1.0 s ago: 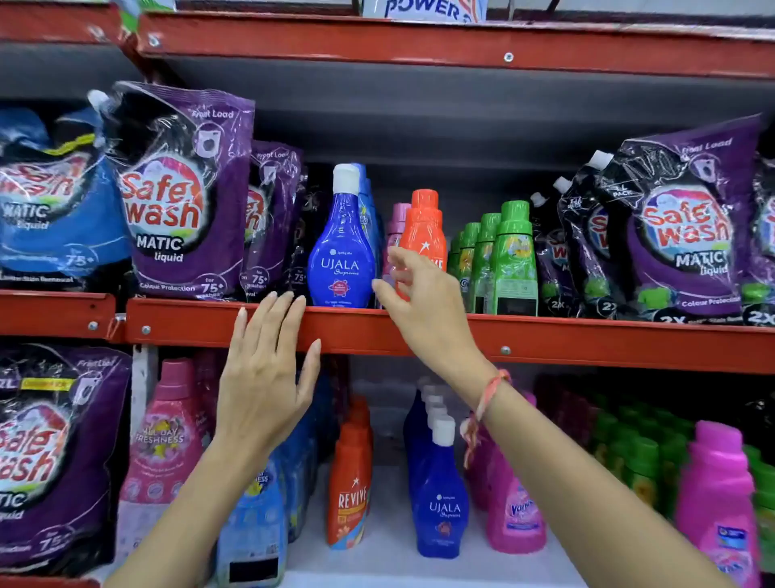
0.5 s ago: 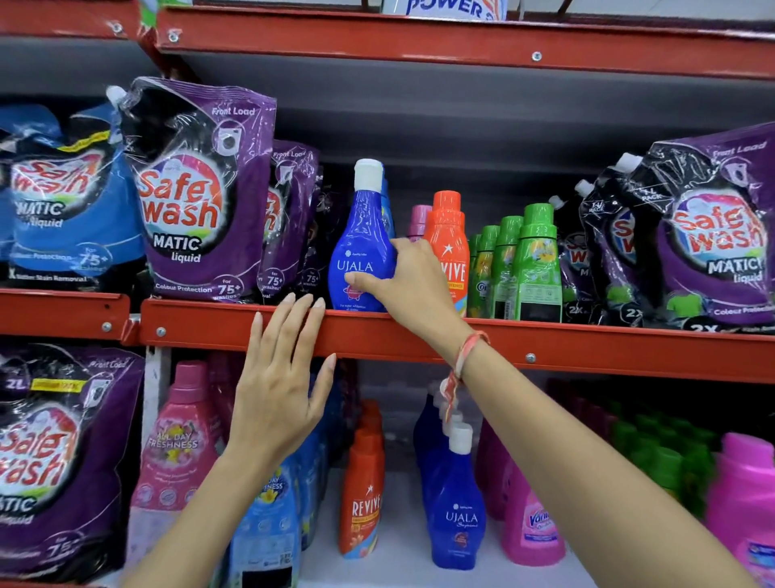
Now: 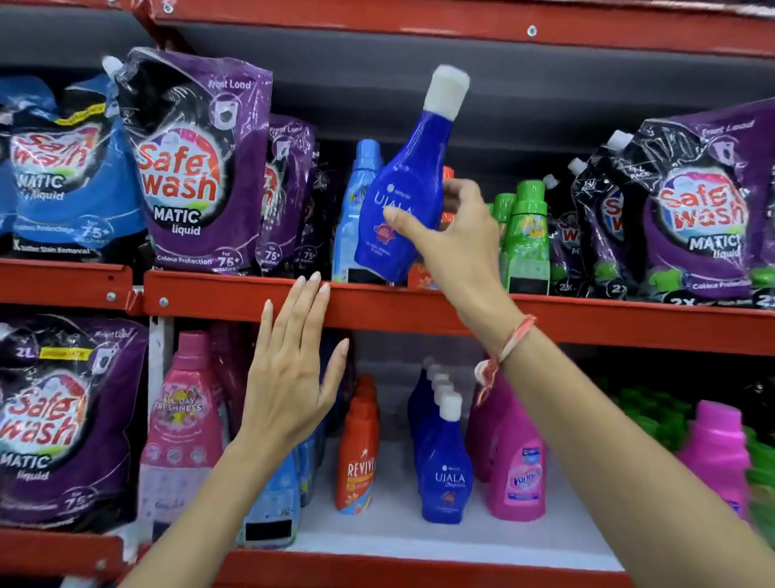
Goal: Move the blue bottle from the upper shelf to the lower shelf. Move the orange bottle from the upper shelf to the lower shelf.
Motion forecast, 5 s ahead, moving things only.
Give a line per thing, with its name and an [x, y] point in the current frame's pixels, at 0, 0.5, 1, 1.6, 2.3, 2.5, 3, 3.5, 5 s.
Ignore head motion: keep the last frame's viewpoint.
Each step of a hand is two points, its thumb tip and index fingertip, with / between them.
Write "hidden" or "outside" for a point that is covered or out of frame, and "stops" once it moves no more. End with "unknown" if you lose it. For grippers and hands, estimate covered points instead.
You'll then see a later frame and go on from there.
dark blue Ujala bottle with white cap: [408, 192] [470, 320] [460, 450] [453, 486] stops
orange Revive bottle: [447, 221] [447, 221] [447, 221] [447, 221] [447, 221] [447, 221] [442, 225] [512, 214] [366, 482]
left hand: [341, 337]/[321, 284] [357, 435]/[343, 385] [355, 524]/[338, 482] [354, 535]/[337, 501] [360, 537]/[324, 539] [359, 539]/[321, 545] [359, 540]/[316, 543] [360, 539]/[319, 554] [382, 578]/[324, 543]
right hand: [386, 207]/[429, 184] [444, 349]/[486, 317] [449, 479]/[481, 451] [442, 512]/[472, 482] [483, 335]/[494, 322] [463, 274]/[489, 246] [421, 259]/[442, 256] [473, 241]/[506, 238] [344, 511]/[381, 489]

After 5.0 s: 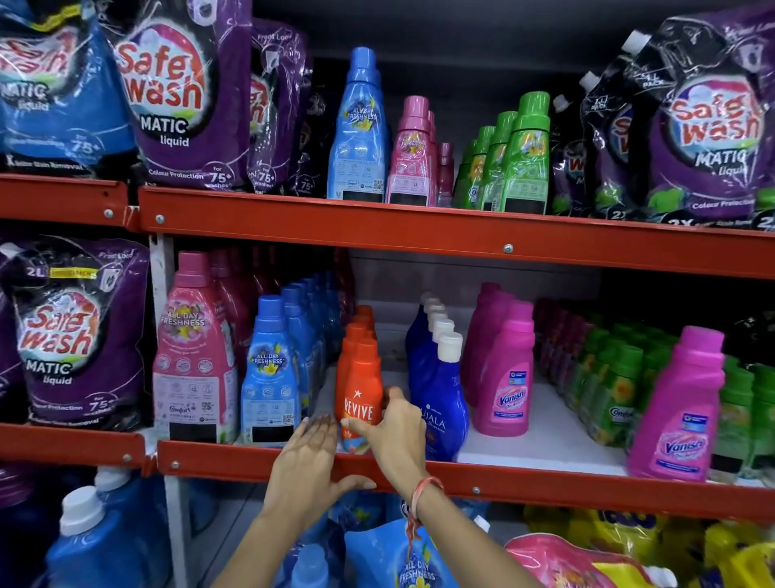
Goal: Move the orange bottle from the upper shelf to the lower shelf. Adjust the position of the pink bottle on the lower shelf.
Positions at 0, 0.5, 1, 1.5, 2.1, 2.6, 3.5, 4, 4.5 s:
pink Vanish bottle: [683, 409] [683, 409] [687, 397] [650, 399] [524, 388] stops
left hand: [374, 473]/[324, 448] [374, 482]/[323, 450] [373, 479]/[321, 447] [373, 478]/[319, 446] [375, 476]/[320, 453] [378, 453]/[333, 405] [324, 393]/[345, 425] [388, 403]/[393, 395] [411, 392]/[419, 394]
right hand: [340, 418]/[375, 402] [467, 412]/[473, 411] [628, 421]/[702, 419] [613, 405]/[682, 404] [498, 398]/[550, 385] [513, 384]/[550, 368] [371, 400]/[354, 418] [447, 418]/[441, 401] [464, 426]/[455, 423]

